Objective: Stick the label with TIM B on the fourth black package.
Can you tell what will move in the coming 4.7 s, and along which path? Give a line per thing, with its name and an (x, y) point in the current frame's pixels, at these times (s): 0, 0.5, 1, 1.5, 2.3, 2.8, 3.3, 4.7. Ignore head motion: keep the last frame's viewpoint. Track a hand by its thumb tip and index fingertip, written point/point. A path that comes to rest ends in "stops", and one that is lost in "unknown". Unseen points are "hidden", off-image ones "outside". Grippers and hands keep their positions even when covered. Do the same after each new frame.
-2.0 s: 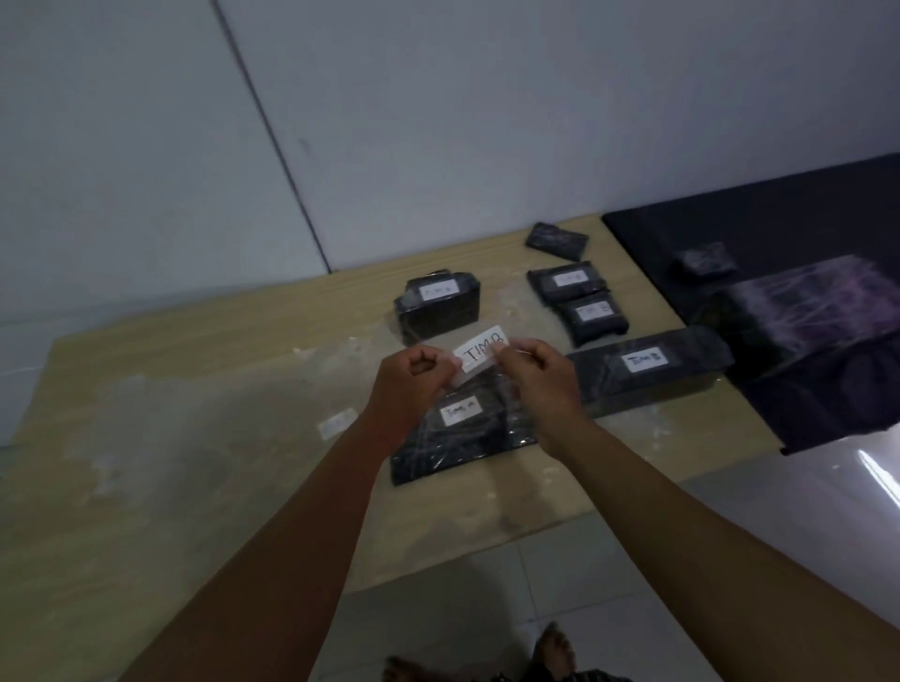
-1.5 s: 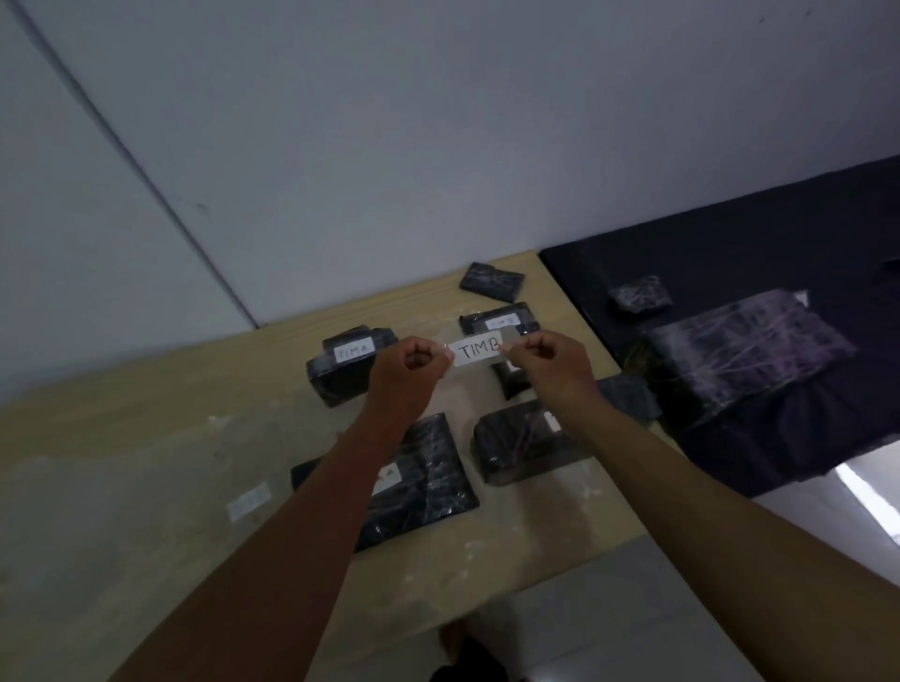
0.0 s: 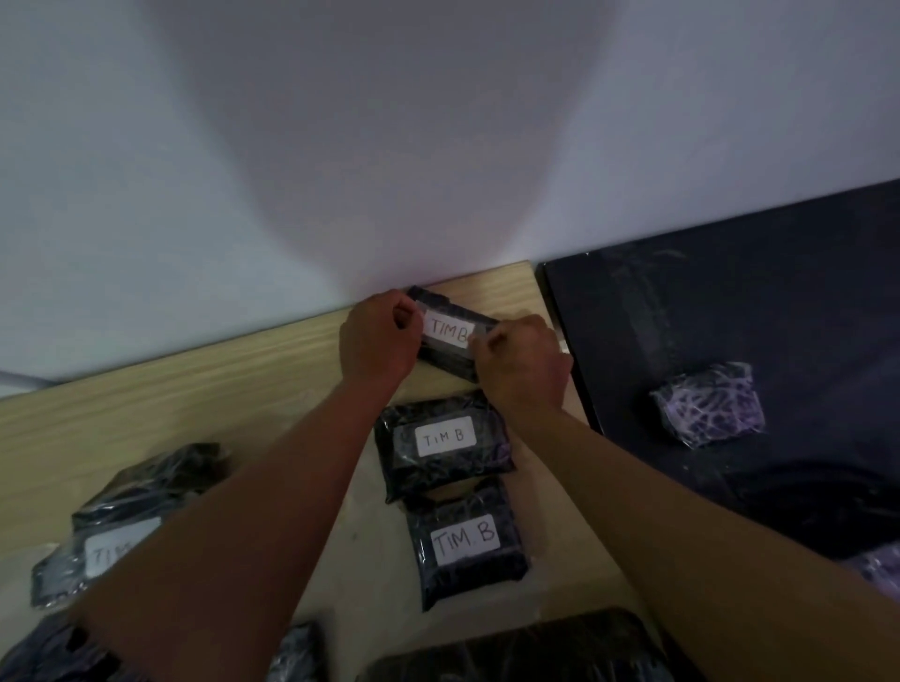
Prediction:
left hand: (418, 310)/(419, 315) (430, 318)/(391, 305) (413, 324)/(395, 318) (433, 341)/(401, 323) (434, 357)/(398, 326) (395, 342)/(392, 330) (397, 324)/(392, 332) (384, 336)/(386, 338)
right hand: (474, 332)/(481, 348) (465, 322)/(501, 298) (488, 317)/(493, 303) (467, 337)/(500, 301) (471, 352)/(502, 302) (510, 334)/(502, 300) (489, 315)/(492, 303) (509, 319)/(498, 309)

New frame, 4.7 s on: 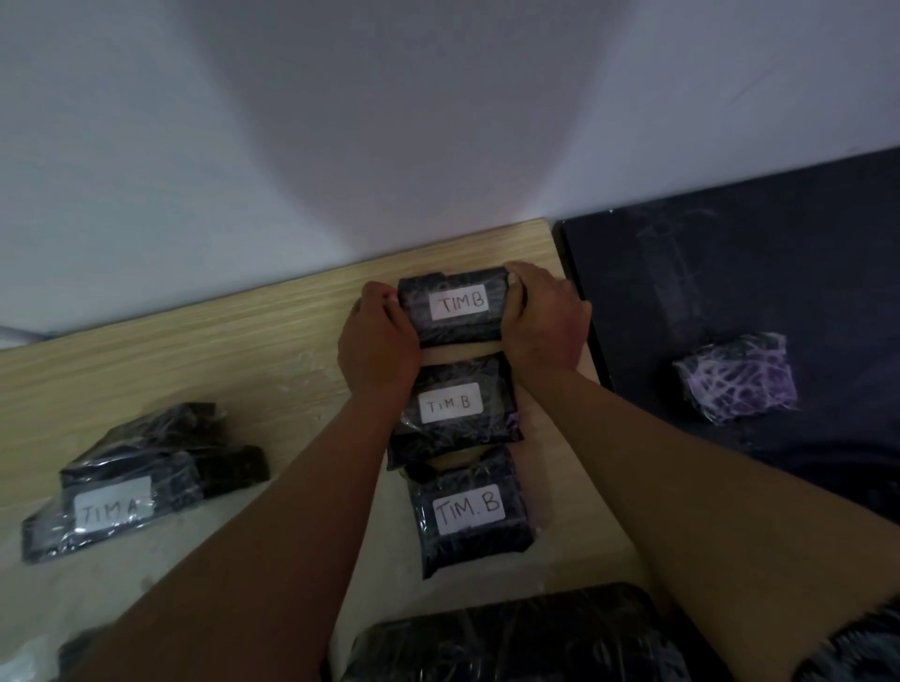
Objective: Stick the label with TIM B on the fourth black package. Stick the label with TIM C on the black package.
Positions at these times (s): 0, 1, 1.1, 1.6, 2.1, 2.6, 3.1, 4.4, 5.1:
left hand: (386, 296)/(389, 299) outside outside outside outside outside outside outside outside
right hand: (522, 280)/(510, 270) (24, 648)/(11, 535) outside outside outside outside outside outside outside

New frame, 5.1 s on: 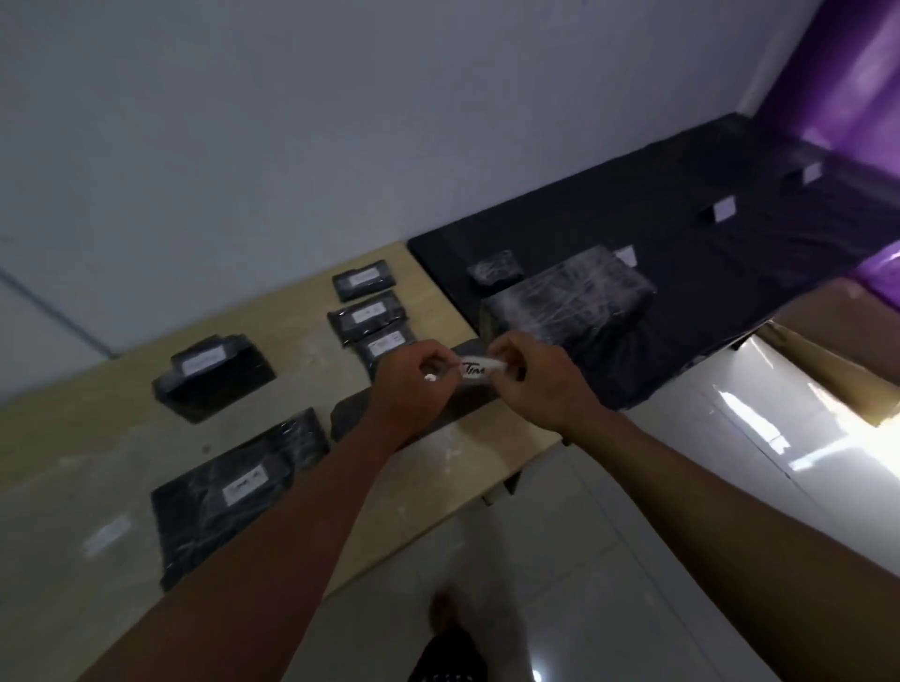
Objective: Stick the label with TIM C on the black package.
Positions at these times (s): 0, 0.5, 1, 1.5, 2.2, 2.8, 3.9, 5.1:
white TIM C label with black lettering: (478, 370) (551, 285) (567, 291) stops
left hand: (457, 368)/(454, 365) (533, 284)/(530, 292) (550, 288)/(542, 299) (553, 290)/(547, 303) (551, 289)/(528, 283) (537, 291)/(516, 283) (545, 296)/(515, 286) (558, 305)/(521, 288)
right hand: (488, 371)/(489, 356) (568, 276)/(574, 284) (580, 274)/(591, 280) (582, 285)/(588, 286) (579, 276)/(576, 262) (578, 278)/(571, 255) (584, 281)/(575, 255) (583, 291)/(579, 258)

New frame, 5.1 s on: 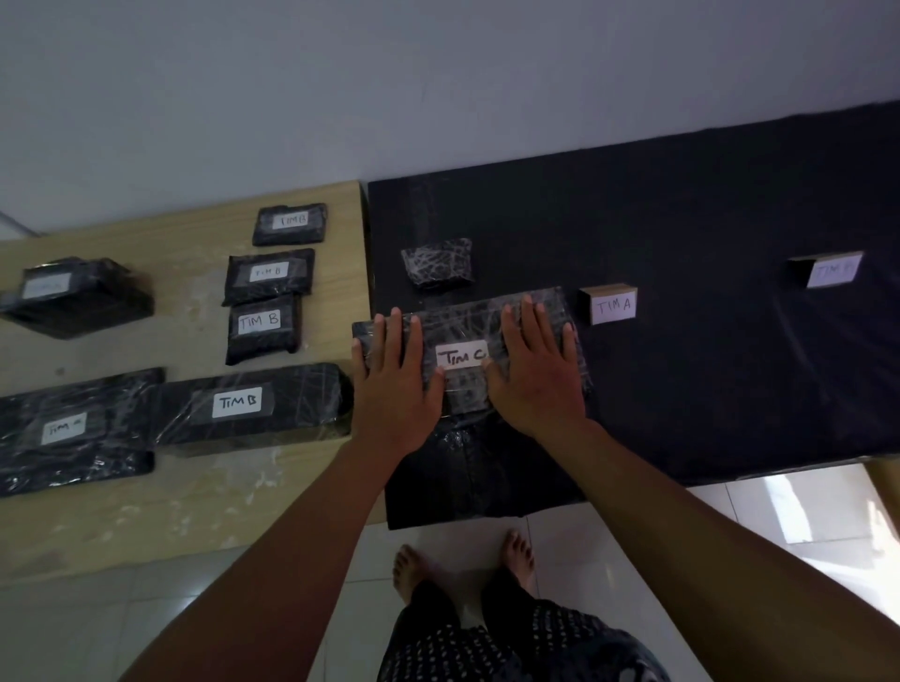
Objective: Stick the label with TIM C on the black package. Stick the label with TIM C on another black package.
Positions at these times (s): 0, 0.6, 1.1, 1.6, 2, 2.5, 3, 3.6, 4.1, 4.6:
left hand: (438, 364)/(411, 319) (435, 341)/(393, 310) (420, 345)/(396, 313) (431, 347)/(397, 315) (400, 362)/(391, 325) (138, 409)/(118, 366) outside outside outside outside
right hand: (489, 354)/(512, 301) (481, 335)/(512, 304) (502, 338)/(512, 307) (494, 339)/(513, 303) (477, 339)/(479, 302) (212, 378)/(210, 331) outside outside outside outside

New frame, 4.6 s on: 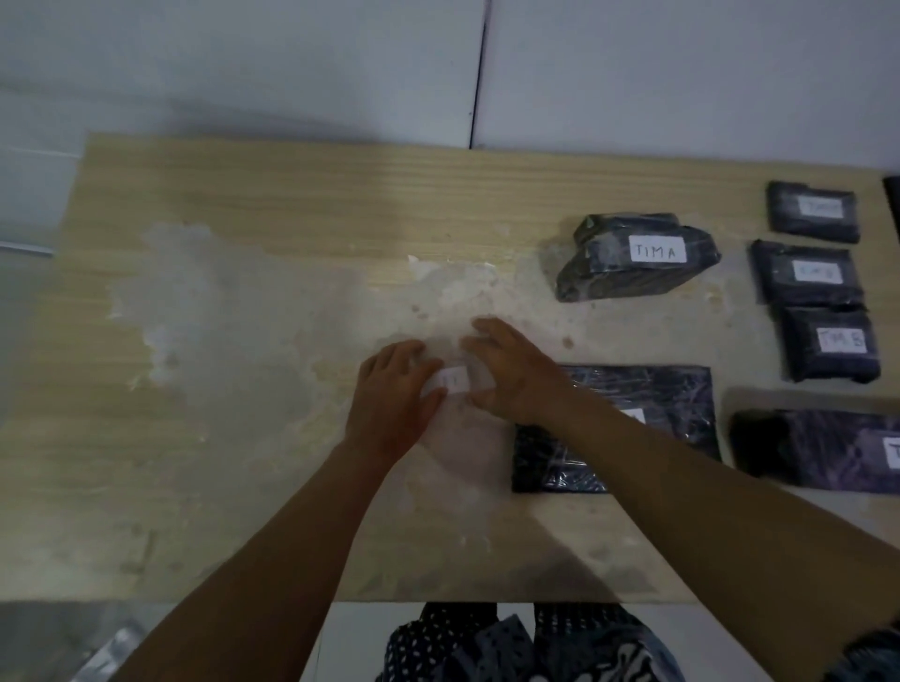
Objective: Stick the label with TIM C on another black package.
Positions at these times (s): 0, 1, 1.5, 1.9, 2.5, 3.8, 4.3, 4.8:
white TIM C label with reddish lettering: (449, 380) (493, 338) (662, 384) outside outside outside outside outside
left hand: (441, 390)/(435, 366) (476, 303)/(476, 338) (650, 373)/(665, 360) outside outside outside outside outside
right hand: (465, 399)/(466, 337) (522, 363)/(525, 349) (693, 404)/(755, 329) outside outside outside outside outside

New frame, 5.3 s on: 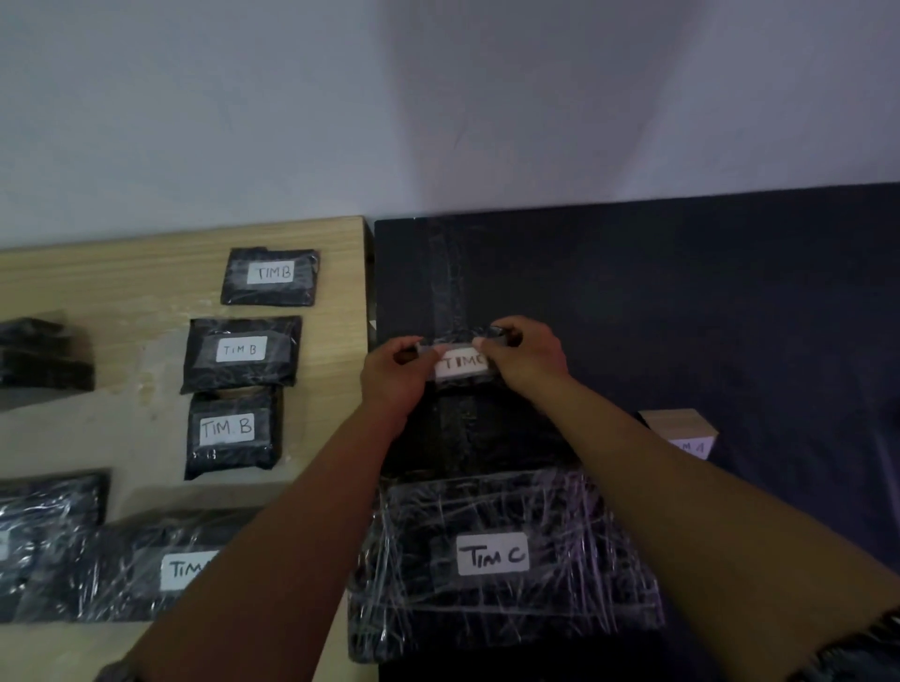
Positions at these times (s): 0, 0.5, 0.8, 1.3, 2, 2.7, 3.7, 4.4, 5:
left hand: (442, 346)/(428, 343) (424, 352)/(418, 341) (435, 340)/(420, 345) (453, 336)/(429, 358) (445, 346)/(420, 357) (421, 360)/(423, 359) (457, 372)/(429, 352) (439, 333)/(427, 346) (449, 328)/(425, 350)
right hand: (474, 337)/(489, 325) (503, 339)/(496, 320) (502, 336)/(503, 345) (476, 337)/(496, 347) (478, 336)/(502, 347) (495, 354)/(497, 355) (472, 377)/(504, 365) (479, 340)/(502, 356) (480, 334)/(514, 349)

